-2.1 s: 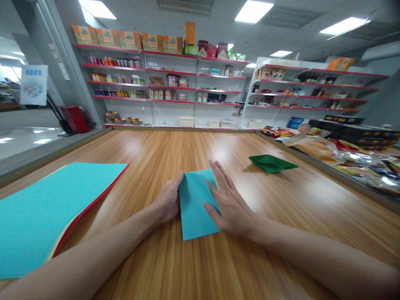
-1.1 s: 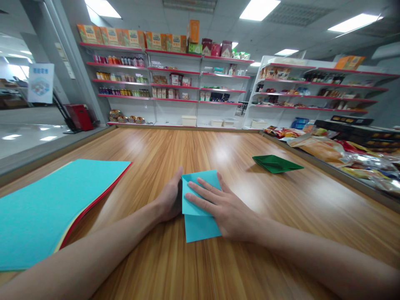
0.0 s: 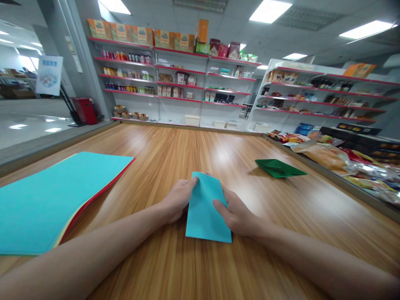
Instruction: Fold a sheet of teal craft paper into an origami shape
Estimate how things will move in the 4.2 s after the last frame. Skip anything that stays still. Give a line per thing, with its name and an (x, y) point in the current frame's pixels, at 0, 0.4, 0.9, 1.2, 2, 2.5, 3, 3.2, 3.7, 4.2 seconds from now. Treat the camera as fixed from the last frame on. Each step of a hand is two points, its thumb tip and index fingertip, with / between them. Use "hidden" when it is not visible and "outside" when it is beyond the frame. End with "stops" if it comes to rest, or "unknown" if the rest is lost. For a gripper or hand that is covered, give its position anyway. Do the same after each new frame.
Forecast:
folded teal paper: (208, 208) (205, 213) (205, 214) (206, 216) (212, 196) (208, 215) (208, 235) (208, 218) (215, 186) (207, 193)
left hand: (202, 175)/(201, 192) (195, 171)/(195, 186) (193, 169)/(200, 185) (194, 175)/(200, 185) (199, 177)/(198, 181) (203, 191)/(200, 200) (208, 205)/(198, 211) (208, 188)/(196, 197) (216, 186)/(210, 188) (205, 180)/(202, 191)
right hand: (213, 200)/(207, 174) (211, 206)/(204, 176) (213, 211)/(200, 180) (216, 217)/(194, 190) (221, 195)/(213, 168) (212, 207)/(203, 189) (212, 195)/(215, 205) (216, 185)/(216, 196) (228, 177)/(229, 174) (219, 193)/(219, 195)

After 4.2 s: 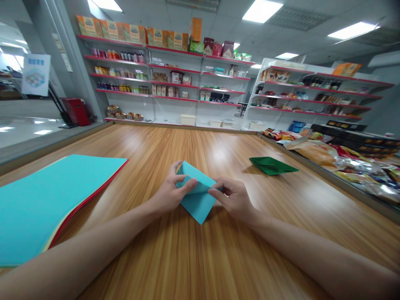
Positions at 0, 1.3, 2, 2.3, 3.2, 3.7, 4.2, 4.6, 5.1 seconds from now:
folded teal paper: (199, 193) (202, 189) (201, 228) (203, 199) (202, 194) (201, 192) (201, 191) (200, 190) (197, 194)
left hand: (197, 179)/(194, 191) (202, 183)/(199, 192) (214, 208)/(192, 214) (207, 182)/(195, 199) (189, 163)/(188, 181) (189, 164)/(188, 182) (190, 166)/(186, 182) (191, 166)/(190, 182) (188, 167)/(182, 186)
right hand: (210, 192)/(212, 194) (217, 181)/(214, 191) (218, 179)/(216, 195) (213, 197)/(211, 169) (214, 200)/(205, 177) (215, 199)/(201, 179) (214, 201)/(192, 186) (216, 202)/(200, 179) (213, 202)/(196, 183)

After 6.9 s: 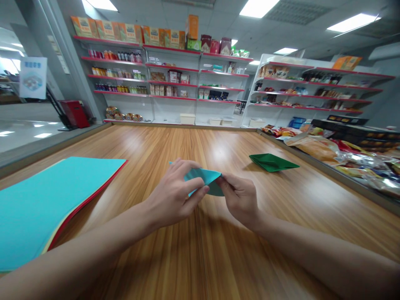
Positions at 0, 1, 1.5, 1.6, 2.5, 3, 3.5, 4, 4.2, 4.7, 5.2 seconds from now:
folded teal paper: (205, 180) (208, 214) (217, 215) (211, 212) (203, 201) (208, 200) stops
left hand: (206, 188)/(203, 193) (210, 184)/(198, 201) (213, 187)/(204, 205) (207, 182)/(198, 199) (200, 189)/(189, 200) (202, 192)/(190, 203) stops
right hand: (218, 180)/(209, 179) (215, 174)/(208, 178) (217, 178)/(210, 178) (216, 176)/(211, 179) (224, 178)/(213, 180) (222, 183)/(216, 189) (231, 178)/(215, 184) (225, 184)/(219, 191) (227, 181)/(219, 189) (226, 182)/(220, 191) (226, 181)/(225, 192)

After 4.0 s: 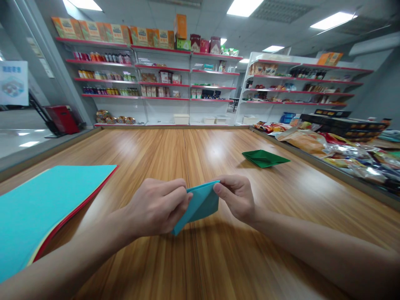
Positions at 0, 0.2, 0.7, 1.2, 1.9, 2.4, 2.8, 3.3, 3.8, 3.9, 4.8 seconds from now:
folded teal paper: (196, 205) (195, 206) (197, 205) (197, 206) (198, 208) (201, 197) (197, 186) (195, 191) (194, 192) stops
left hand: (188, 198)/(178, 209) (187, 197)/(177, 209) (189, 195)/(177, 208) (189, 195)/(178, 210) (191, 196)/(180, 209) (191, 184)/(184, 196) (183, 174)/(186, 187) (191, 182)/(186, 195) (190, 180)/(183, 200) (190, 180)/(184, 199) (187, 181)/(186, 193)
right hand: (213, 186)/(208, 194) (214, 182)/(208, 191) (214, 183)/(208, 193) (214, 183)/(213, 194) (213, 186)/(216, 197) (218, 174)/(219, 186) (220, 172)/(217, 182) (217, 177)/(217, 189) (219, 176)/(228, 194) (218, 177)/(219, 189) (216, 179)/(213, 188)

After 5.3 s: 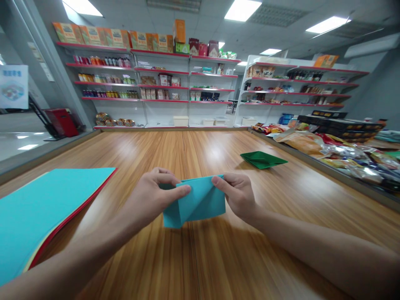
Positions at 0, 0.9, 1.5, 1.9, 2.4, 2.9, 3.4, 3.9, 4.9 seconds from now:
left hand: (191, 188)/(184, 195) (193, 194)/(185, 212) (186, 185)/(186, 195) (184, 185)/(182, 198) (182, 186)/(179, 200) (181, 185)/(178, 202) (181, 186)/(178, 203) (181, 189)/(178, 206) (181, 190)/(177, 208)
right hand: (213, 179)/(217, 195) (211, 179)/(209, 189) (215, 175)/(220, 190) (216, 175)/(221, 191) (216, 174)/(220, 190) (214, 175)/(218, 190) (215, 176)/(219, 191) (211, 180)/(217, 196) (212, 179)/(217, 196)

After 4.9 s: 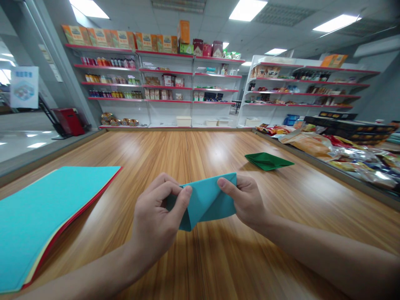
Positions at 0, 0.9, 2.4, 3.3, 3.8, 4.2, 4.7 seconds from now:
left hand: (187, 189)/(184, 208) (186, 189)/(182, 207) (188, 192)/(185, 210) (189, 189)/(183, 209) (189, 188)/(182, 210) (190, 187)/(176, 198) (193, 187)/(193, 189)

